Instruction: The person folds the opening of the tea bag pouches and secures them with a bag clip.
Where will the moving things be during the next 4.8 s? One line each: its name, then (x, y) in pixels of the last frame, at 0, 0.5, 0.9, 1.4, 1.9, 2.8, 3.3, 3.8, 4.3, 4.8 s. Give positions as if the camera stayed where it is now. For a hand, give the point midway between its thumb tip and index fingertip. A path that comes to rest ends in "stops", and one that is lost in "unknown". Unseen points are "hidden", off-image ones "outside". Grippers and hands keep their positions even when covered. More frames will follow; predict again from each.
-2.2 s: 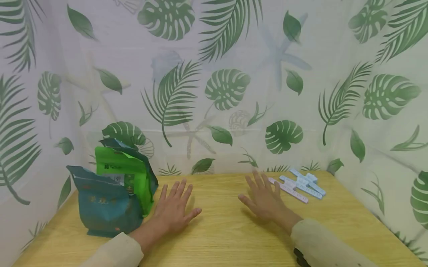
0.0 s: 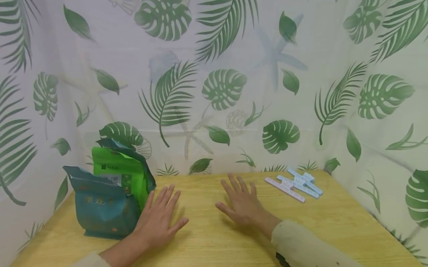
left hand: (193, 198) (187, 197) (184, 197) (183, 197) (179, 195) (167, 197) (157, 198) (143, 202) (134, 201) (124, 201)

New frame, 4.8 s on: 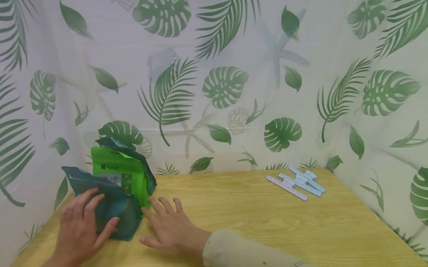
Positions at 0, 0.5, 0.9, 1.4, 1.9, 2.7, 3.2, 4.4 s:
dark teal tea pouch: (106, 205) (106, 205) (106, 205) (100, 207) (100, 208) (104, 210) (109, 210) (131, 210)
left hand: (124, 202) (109, 199) (101, 200) (104, 203) (105, 204) (112, 204) (118, 205) (135, 206)
right hand: (154, 215) (145, 218) (143, 224) (143, 227) (143, 227) (149, 225) (155, 224) (174, 220)

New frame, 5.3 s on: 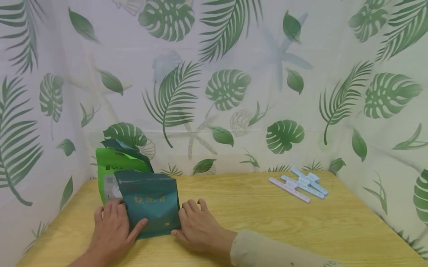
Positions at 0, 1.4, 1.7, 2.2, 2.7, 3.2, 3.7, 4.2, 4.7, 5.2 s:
dark teal tea pouch: (150, 204) (172, 200) (179, 198) (188, 195) (199, 191) (208, 188) (212, 185) (217, 180) stops
left hand: (150, 206) (169, 203) (173, 204) (181, 200) (192, 199) (199, 198) (203, 198) (206, 194) stops
right hand: (189, 216) (207, 212) (211, 212) (219, 210) (228, 205) (235, 203) (238, 201) (240, 194) stops

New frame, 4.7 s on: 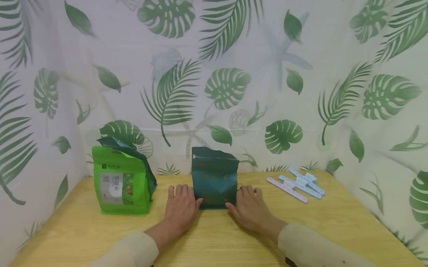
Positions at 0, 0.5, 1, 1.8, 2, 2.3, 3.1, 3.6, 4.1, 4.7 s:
left hand: (204, 193) (203, 192) (204, 193) (203, 194) (203, 193) (204, 192) (213, 145) (219, 149) stops
right hand: (239, 195) (238, 195) (239, 196) (238, 197) (239, 195) (240, 192) (240, 157) (239, 160) (241, 154) (237, 158)

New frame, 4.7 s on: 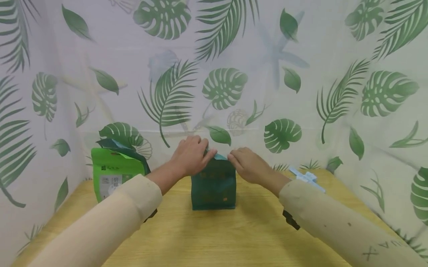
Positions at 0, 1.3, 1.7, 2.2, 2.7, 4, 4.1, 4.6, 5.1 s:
pink bag clip: (286, 187) (286, 187) (286, 187) (286, 187) (285, 186) (276, 180) (271, 175) (257, 166) (250, 161)
right hand: (235, 158) (254, 157) (268, 159) (288, 173) (290, 182) (281, 171) (279, 168) (266, 160) (261, 156)

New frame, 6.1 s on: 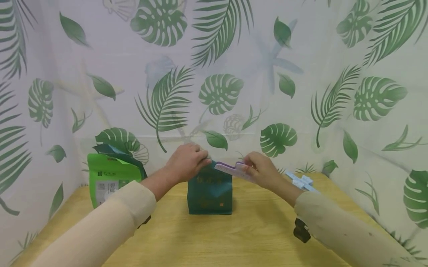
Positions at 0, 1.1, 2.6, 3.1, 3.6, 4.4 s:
dark teal tea pouch: (210, 187) (210, 187) (211, 185) (210, 186) (211, 184) (212, 175)
pink bag clip: (235, 171) (218, 164) (214, 162) (214, 163) (215, 162) (216, 153)
left hand: (214, 160) (215, 152) (203, 170) (204, 175) (204, 182) (202, 185)
right hand: (247, 163) (227, 157) (232, 177) (230, 180) (235, 188) (237, 185)

